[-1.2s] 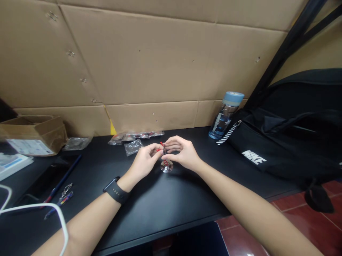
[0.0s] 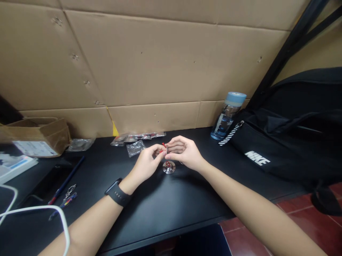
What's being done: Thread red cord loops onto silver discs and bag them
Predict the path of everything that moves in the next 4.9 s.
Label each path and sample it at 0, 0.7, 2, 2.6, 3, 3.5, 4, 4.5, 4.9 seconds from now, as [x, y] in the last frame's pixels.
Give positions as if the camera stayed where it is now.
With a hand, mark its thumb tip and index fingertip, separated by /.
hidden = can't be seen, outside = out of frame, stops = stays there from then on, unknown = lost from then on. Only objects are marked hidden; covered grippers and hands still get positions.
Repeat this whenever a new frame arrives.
silver disc with red cord: [167, 149] [166, 149] [165, 150] [162, 152] [163, 152] [156, 150] [158, 152] [164, 150] [163, 157]
silver disc with red cord: [169, 167] [169, 167] [169, 167] [169, 167] [169, 167] [169, 167] [169, 166] [167, 150] [166, 157]
red cord loop: [162, 147] [163, 147] [163, 150] [167, 148] [167, 148] [156, 146] [156, 149] [163, 148] [161, 156]
left hand: [167, 152]/[167, 153] [165, 152]/[166, 151] [170, 159]/[166, 144] [164, 158]/[167, 147] [166, 155]/[169, 153] [156, 146]/[157, 148] [159, 149]/[160, 150] [164, 151]/[162, 151] [162, 158]/[162, 159]
right hand: [167, 160]/[170, 146] [166, 155]/[169, 143] [167, 153]/[165, 148] [173, 152]/[171, 153] [172, 152]/[171, 153] [175, 147]/[172, 146] [169, 163]/[169, 164] [168, 153]/[170, 150] [167, 162]/[164, 153]

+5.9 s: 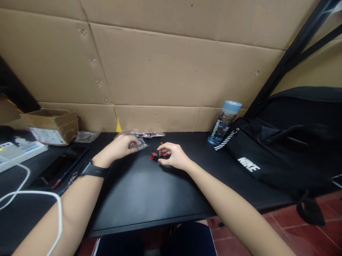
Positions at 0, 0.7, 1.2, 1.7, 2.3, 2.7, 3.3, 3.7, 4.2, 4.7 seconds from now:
silver disc with red cord: [159, 154] [149, 157] [150, 158] [167, 150] [165, 156] [169, 157] [165, 158] [166, 159] [161, 161] [161, 162]
silver disc with red cord: [161, 154] [152, 158] [152, 159] [169, 151] [167, 156] [170, 157] [167, 158] [167, 159] [163, 161] [162, 162]
small clear plastic bag: [139, 144] [138, 145] [146, 146] [150, 147] [157, 156] [158, 158] [157, 159] [156, 161] stops
left hand: [136, 149]/[138, 147] [138, 163]/[140, 149] [149, 157]/[151, 159] [149, 153]/[157, 156] [160, 162]/[161, 152] [156, 162]/[163, 155] [158, 165]/[162, 156] [155, 166]/[161, 154] [155, 168]/[161, 154] [160, 167]/[162, 158]
right hand: [159, 161]/[157, 151] [151, 163]/[149, 156] [151, 166]/[148, 158] [170, 157]/[161, 145] [170, 161]/[161, 154] [169, 161]/[164, 159] [165, 164]/[160, 158] [165, 165]/[164, 157] [163, 168]/[164, 160] [166, 166]/[162, 158]

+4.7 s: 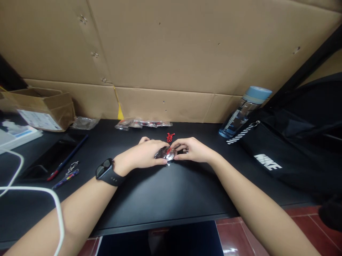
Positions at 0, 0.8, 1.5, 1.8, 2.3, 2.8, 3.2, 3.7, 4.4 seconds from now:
small clear plastic bag: [163, 154] [162, 156] [162, 157] [164, 157] [162, 146] [165, 145] [170, 138] [168, 137] [166, 151]
left hand: [168, 161]/[170, 150] [166, 163]/[172, 152] [159, 160]/[166, 158] [162, 160]/[166, 158] [164, 157]/[170, 148] [159, 155]/[169, 146] [164, 136]/[163, 139] [163, 132]/[160, 135] [158, 148]/[165, 148]
right hand: [175, 161]/[170, 151] [171, 157]/[170, 152] [168, 158]/[168, 156] [168, 158]/[168, 157] [167, 150]/[169, 153] [168, 144]/[170, 145] [176, 148]/[170, 138] [174, 137]/[173, 139] [170, 149]/[169, 147]

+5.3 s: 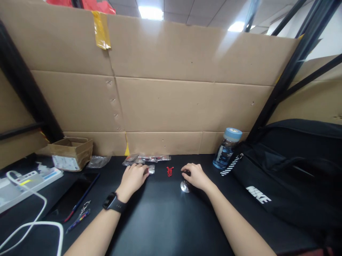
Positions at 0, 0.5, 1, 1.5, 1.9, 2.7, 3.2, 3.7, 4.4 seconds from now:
small clear plastic bag: [150, 169] [147, 167] [148, 169] [134, 168] [134, 168] hidden hidden hidden hidden
small clear plastic bag: [98, 161] [98, 161] [98, 161] [98, 161] [110, 166] [138, 176] [134, 176] stops
bunch of red cord loops: [170, 171] [170, 171] [170, 171] [170, 171] [170, 171] [170, 171] [173, 167] [175, 164] [166, 175]
plain silver disc: [185, 186] [185, 185] [185, 186] [185, 187] [184, 186] [185, 185] [186, 185] [191, 172] [182, 173]
left hand: [147, 173]/[149, 170] [168, 185]/[172, 172] [149, 169]/[149, 169] [134, 155]/[136, 155] [107, 161]/[108, 154] [136, 188]/[138, 182] [174, 170]/[171, 168] [174, 164]/[174, 166] [165, 170]/[170, 161]
right hand: [183, 174]/[181, 172] [184, 195]/[179, 179] [182, 186]/[179, 179] [183, 186]/[179, 180] [183, 185]/[180, 180] [187, 199]/[180, 183] [189, 194]/[182, 181] [190, 181]/[185, 169] [182, 179]/[179, 167]

